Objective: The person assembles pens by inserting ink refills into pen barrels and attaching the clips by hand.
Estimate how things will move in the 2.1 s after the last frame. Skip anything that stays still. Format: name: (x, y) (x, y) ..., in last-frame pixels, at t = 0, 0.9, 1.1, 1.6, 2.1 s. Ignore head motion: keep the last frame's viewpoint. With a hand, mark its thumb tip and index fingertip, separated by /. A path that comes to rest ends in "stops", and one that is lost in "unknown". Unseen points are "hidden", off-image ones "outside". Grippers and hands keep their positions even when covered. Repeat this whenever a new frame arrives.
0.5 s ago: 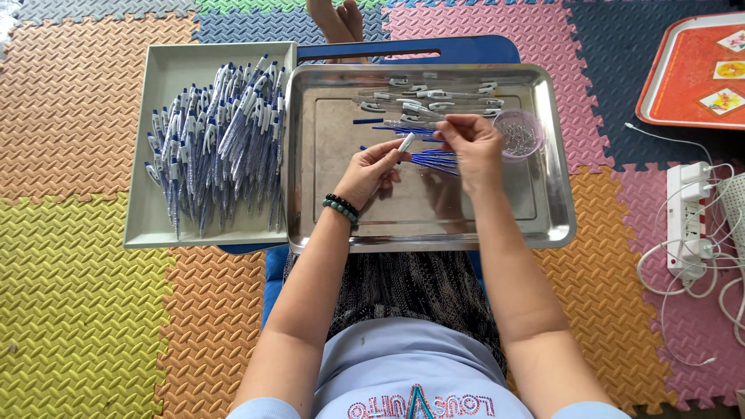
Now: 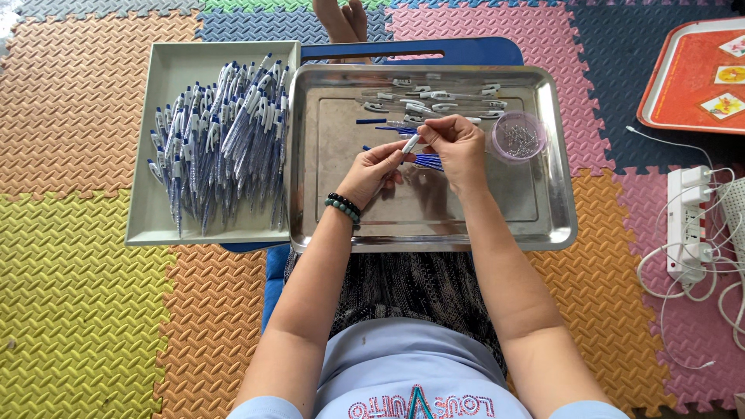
right hand: (418, 125)/(426, 122) (419, 151)/(420, 150) (415, 162)/(418, 158) (453, 108)/(466, 90) (458, 93)/(476, 78)

